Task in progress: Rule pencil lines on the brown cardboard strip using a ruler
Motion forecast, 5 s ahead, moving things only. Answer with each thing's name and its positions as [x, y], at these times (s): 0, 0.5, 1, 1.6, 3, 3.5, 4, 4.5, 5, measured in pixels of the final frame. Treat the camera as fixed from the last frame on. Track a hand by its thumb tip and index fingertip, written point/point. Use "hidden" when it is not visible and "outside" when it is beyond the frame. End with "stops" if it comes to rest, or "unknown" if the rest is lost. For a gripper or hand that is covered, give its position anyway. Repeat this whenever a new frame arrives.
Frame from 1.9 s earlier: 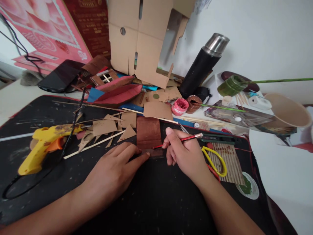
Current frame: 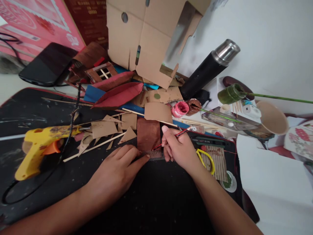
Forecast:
red pencil: [173, 138] [172, 142] [170, 145] [169, 150] [193, 164] [195, 160] [200, 161] [205, 158] [191, 157]
clear plastic ruler: [156, 155] [154, 155] [153, 156] [152, 157] [156, 157] [155, 155] [158, 161] [154, 178] [145, 173]
left hand: [137, 160]/[149, 158] [137, 161]/[149, 157] [139, 160]/[149, 157] [140, 160]/[150, 158] [145, 163]/[145, 157] [144, 157]/[142, 152] [143, 162]/[140, 162] [136, 154]/[135, 152] [142, 136]/[144, 134]
right hand: [160, 124]/[164, 144] [159, 128]/[161, 148] [158, 132]/[157, 150] [159, 137]/[156, 153] [189, 152]/[175, 160] [189, 148]/[175, 155] [194, 147]/[180, 154] [202, 145]/[185, 152] [184, 146]/[174, 155]

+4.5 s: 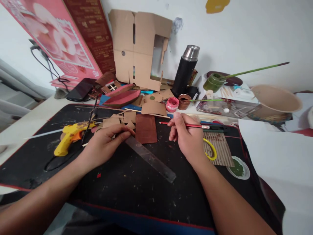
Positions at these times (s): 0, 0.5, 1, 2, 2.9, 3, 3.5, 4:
red pencil: [184, 125] [174, 128] [171, 128] [168, 128] [166, 129] stops
clear plastic ruler: [149, 157] [142, 155] [135, 156] hidden [138, 154] [139, 155] [134, 161] [132, 163]
left hand: [130, 132]/[132, 135] [137, 122]/[140, 123] [134, 121]/[137, 123] unknown
right hand: [175, 110]/[170, 126] [164, 116]/[162, 131] [162, 115]/[160, 131] [159, 117]/[158, 133] [157, 118]/[156, 134] stops

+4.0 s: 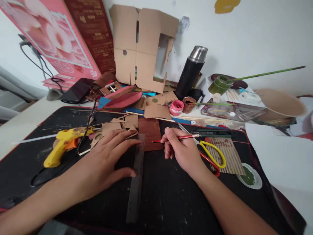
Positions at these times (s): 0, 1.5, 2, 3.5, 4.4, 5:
clear plastic ruler: [137, 175] [141, 170] [142, 171] [143, 172] [143, 171] [144, 177]
left hand: [136, 170]/[142, 144] [142, 181]/[144, 147] [143, 184]/[143, 150] [144, 184]/[144, 153] [141, 182]/[144, 151] [142, 183]/[148, 155]
right hand: [165, 126]/[163, 142] [170, 122]/[164, 136] [166, 122]/[163, 138] [163, 125]/[160, 141] stops

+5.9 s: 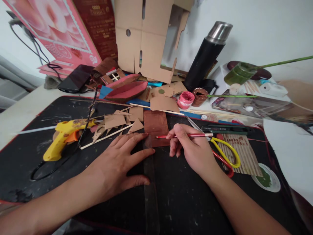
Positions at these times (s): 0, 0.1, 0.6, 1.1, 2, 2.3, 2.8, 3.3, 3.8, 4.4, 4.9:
red pencil: [185, 136] [184, 136] [185, 136] [184, 136] [183, 137] [180, 137] [178, 138] [177, 138] [177, 140] [178, 140] [186, 134]
right hand: [172, 123]/[168, 139] [173, 123]/[168, 139] [173, 123]/[168, 139] [173, 123]/[167, 139] [172, 123]/[167, 139] [168, 124]/[164, 140] [166, 126]/[161, 140] [165, 127]/[161, 140] [164, 128]/[162, 143] [165, 127]/[162, 144] [177, 120]/[170, 136]

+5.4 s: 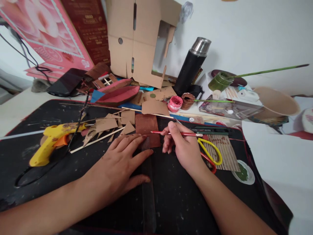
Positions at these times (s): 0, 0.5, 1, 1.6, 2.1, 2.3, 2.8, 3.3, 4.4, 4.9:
clear plastic ruler: [148, 178] [155, 176] [156, 175] stops
left hand: [147, 172]/[154, 151] [153, 173]/[156, 147] [154, 172]/[156, 146] [155, 171]/[156, 146] [155, 172]/[156, 146] [155, 173]/[156, 146] [154, 172]/[156, 147] [156, 171]/[157, 146] [154, 168]/[157, 146] [153, 168]/[157, 146]

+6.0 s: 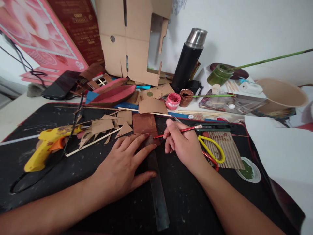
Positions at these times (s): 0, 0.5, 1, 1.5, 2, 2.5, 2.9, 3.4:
red pencil: [178, 132] [178, 132] [184, 130] [184, 130] [182, 130] [182, 130] [179, 132] [175, 133]
clear plastic ruler: [156, 179] [156, 179] [157, 197] [167, 205] [166, 189] [163, 186] stops
left hand: [153, 169]/[155, 145] [153, 169]/[155, 146] [156, 171]/[152, 153] [148, 196]/[145, 177] [148, 193]/[137, 184] [129, 161]/[130, 157] [130, 156]/[132, 156] [130, 155]/[134, 152]
right hand: [165, 118]/[165, 138] [166, 117]/[166, 136] [176, 112]/[169, 132] [174, 114]/[169, 132] [173, 114]/[167, 132] [172, 114]/[167, 133] [168, 116]/[167, 137] [164, 118]/[164, 137]

